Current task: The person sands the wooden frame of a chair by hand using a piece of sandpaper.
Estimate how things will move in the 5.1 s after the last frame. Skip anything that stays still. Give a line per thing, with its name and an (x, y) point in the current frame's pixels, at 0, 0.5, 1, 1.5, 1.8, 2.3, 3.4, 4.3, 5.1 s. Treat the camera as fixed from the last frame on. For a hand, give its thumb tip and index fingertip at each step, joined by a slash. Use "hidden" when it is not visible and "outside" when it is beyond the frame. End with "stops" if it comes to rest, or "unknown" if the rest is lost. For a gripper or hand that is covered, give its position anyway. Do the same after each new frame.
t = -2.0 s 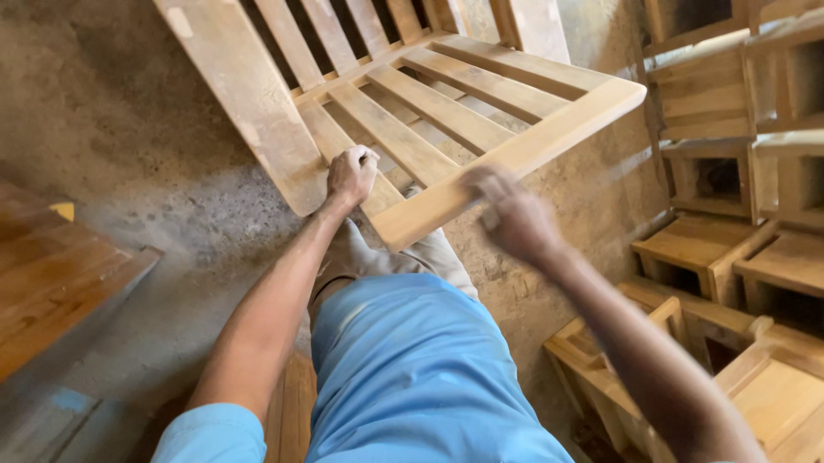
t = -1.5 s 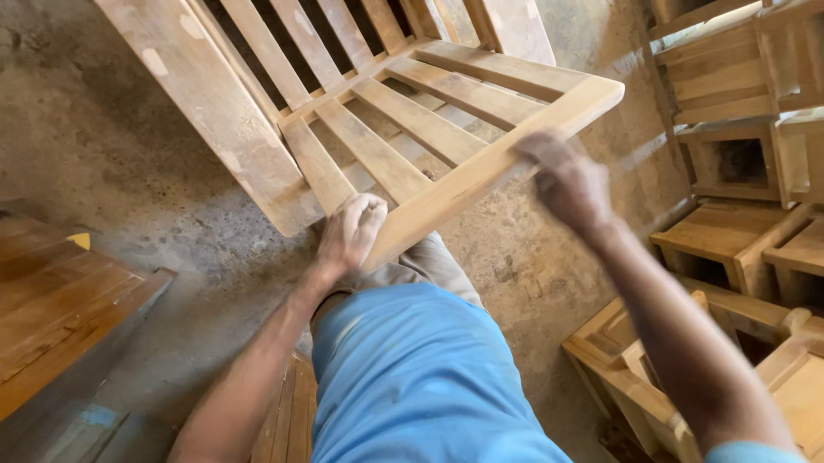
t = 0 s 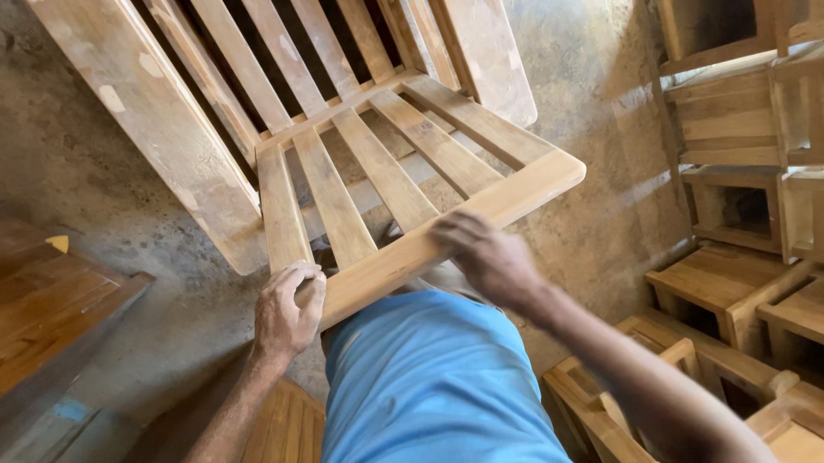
small piece of brown sandpaper: (451, 235) (418, 243) (521, 184) (550, 168) (424, 234) (356, 281) (523, 176) (495, 199) (553, 166)
left hand: (320, 276)/(317, 272) (315, 276)/(313, 273) (306, 279)/(304, 277) (299, 279)/(297, 276) (294, 275)/(292, 272) (292, 281)/(293, 276) (243, 277)/(245, 276) (248, 281)/(248, 276) (250, 291)/(250, 285)
right hand: (474, 238)/(452, 225) (440, 249)/(423, 235) (525, 183)/(505, 181) (534, 178)/(521, 175) (440, 244)/(426, 222) (359, 307)/(348, 263) (520, 198)/(523, 162) (491, 200)/(491, 187) (531, 172)/(533, 150)

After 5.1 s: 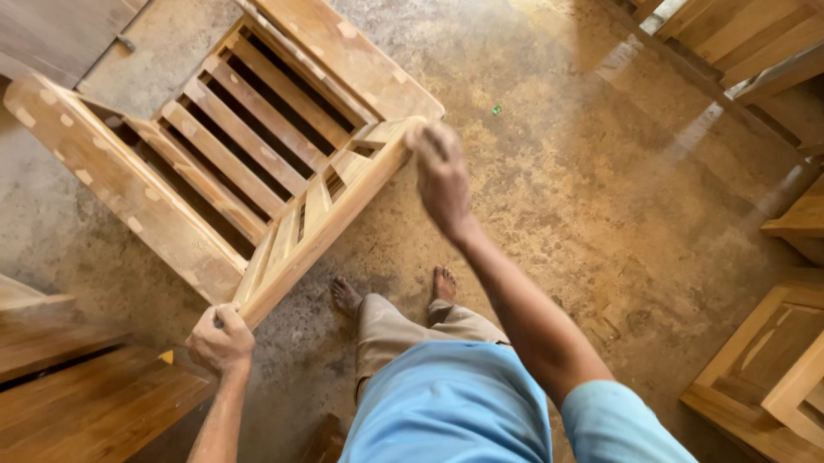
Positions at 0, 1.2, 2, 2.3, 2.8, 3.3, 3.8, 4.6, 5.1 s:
small piece of brown sandpaper: (431, 138) (417, 168) (444, 109) (426, 135) (477, 165) (510, 199) (490, 161) (492, 146) (492, 144)
left hand: (225, 302)/(231, 302) (219, 297)/(226, 312) (213, 308)/(223, 321) (217, 310)/(225, 322) (263, 286)/(258, 285) (457, 202)/(455, 186) (466, 219)/(435, 180) (474, 210)/(451, 184) (470, 216)/(448, 189)
right hand: (417, 149)/(404, 130) (412, 179)/(402, 162) (441, 115)/(430, 112) (426, 150)/(411, 140) (482, 159)/(476, 149) (510, 205)/(514, 189) (501, 163)/(483, 151) (509, 161)/(483, 145) (507, 165)/(484, 158)

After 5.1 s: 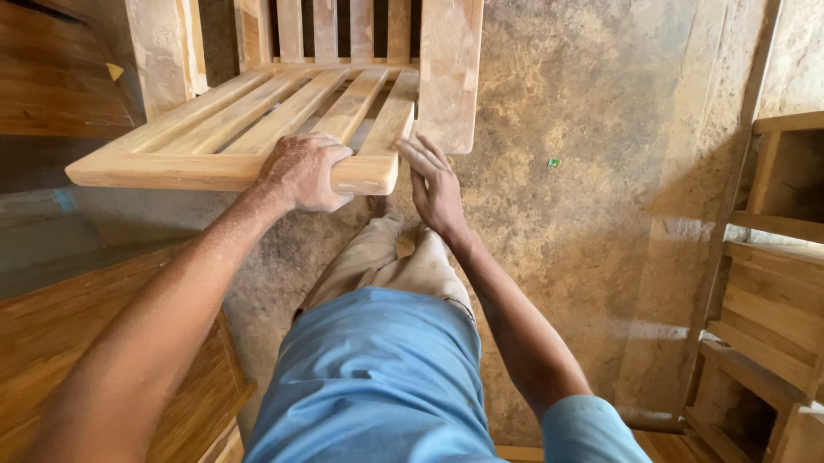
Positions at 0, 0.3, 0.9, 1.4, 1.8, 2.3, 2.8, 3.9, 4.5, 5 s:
small piece of brown sandpaper: (411, 145) (400, 144) (408, 160) (385, 176) (488, 112) (502, 98) (526, 76) hidden (276, 203) (167, 149)
left hand: (344, 200)/(347, 157) (345, 191)/(348, 157) (352, 188)/(359, 145) (268, 211)/(267, 151) (286, 201)/(290, 150) (290, 196)/(295, 145) (307, 186)/(311, 138) (253, 168)/(259, 133) (222, 205)/(257, 167) (178, 148)/(145, 127)
right hand: (410, 177)/(392, 155) (404, 172)/(385, 149) (408, 181)/(410, 151) (363, 198)/(373, 163) (465, 131)/(492, 103) (468, 117)/(497, 87) (506, 87)/(534, 56) (462, 159)/(454, 124) (288, 187)/(294, 183) (318, 74)/(348, 69)

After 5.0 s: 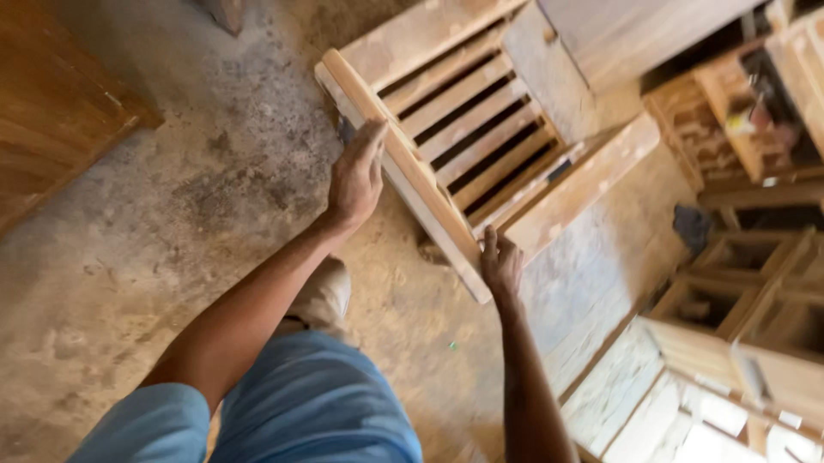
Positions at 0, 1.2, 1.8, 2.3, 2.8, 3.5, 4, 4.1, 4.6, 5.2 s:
small piece of brown sandpaper: (377, 135) (348, 69) (367, 135) (327, 105) (297, 65) (293, 30) (287, 29) (314, 82) (353, 133) (365, 185)
left hand: (384, 143)/(389, 114) (375, 90)/(362, 65) (382, 148)/(379, 129) (347, 120)/(343, 117) (320, 76)/(322, 71) (331, 48)/(283, 13) (341, 50)/(278, 23) (355, 71)/(294, 47) (385, 139)/(341, 120) (388, 198)/(351, 177)
right hand: (500, 215)/(496, 220) (472, 211)/(470, 221) (496, 222)/(488, 218) (535, 260)/(531, 259) (527, 259)/(525, 258) (521, 264)/(521, 262) (512, 261)/(511, 254) (509, 262)/(508, 256) (544, 278)/(540, 272) (542, 273)/(537, 262)

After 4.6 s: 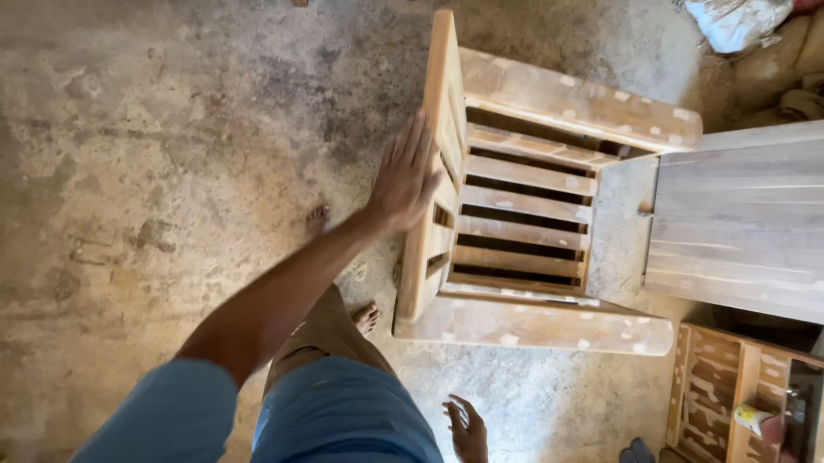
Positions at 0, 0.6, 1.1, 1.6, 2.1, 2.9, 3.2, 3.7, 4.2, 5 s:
small piece of brown sandpaper: (422, 141) (392, 185) (387, 293) (377, 120) (357, 139) (328, 35) (339, 116) (352, 110) (361, 153) (350, 96)
left hand: (440, 169)/(423, 125) (398, 213)/(389, 169) (398, 317)/(380, 276) (395, 145)/(376, 100) (384, 157)/(369, 105) (335, 42)/(341, 36) (341, 124)/(352, 119) (341, 132)/(351, 116) (332, 195)/(363, 159) (340, 109)/(359, 89)
right hand: (448, 398)/(448, 390) (450, 392)/(454, 381) (444, 399)/(444, 387) (402, 310)/(420, 293) (343, 253)/(375, 235) (319, 247)/(345, 236) (320, 244)/(347, 230) (323, 251)/(351, 235) stops

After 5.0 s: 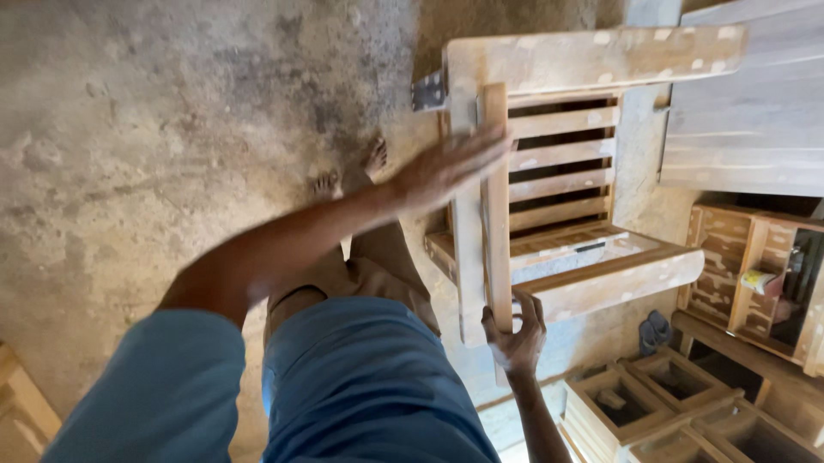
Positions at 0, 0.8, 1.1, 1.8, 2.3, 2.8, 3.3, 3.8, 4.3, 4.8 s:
small piece of brown sandpaper: (489, 147) (482, 137) (484, 83) (465, 134) (459, 96) (448, 84) (517, 107) (516, 193) (486, 175) (434, 103)
left hand: (469, 155)/(512, 148) (456, 152)/(501, 122) (457, 120)/(500, 86) (439, 159)/(481, 128) (454, 108)/(471, 78) (448, 76)/(445, 82) (529, 105)/(523, 94) (407, 88)/(430, 63) (431, 113)/(447, 97) (377, 114)/(387, 106)
right hand: (489, 308)/(509, 287) (485, 308)/(505, 284) (483, 310)/(504, 287) (471, 311)/(496, 289) (461, 309)/(487, 286) (460, 302)/(486, 277) (533, 126)/(515, 104) (515, 185)/(514, 184) (474, 183)/(485, 157) (415, 114)/(429, 90)

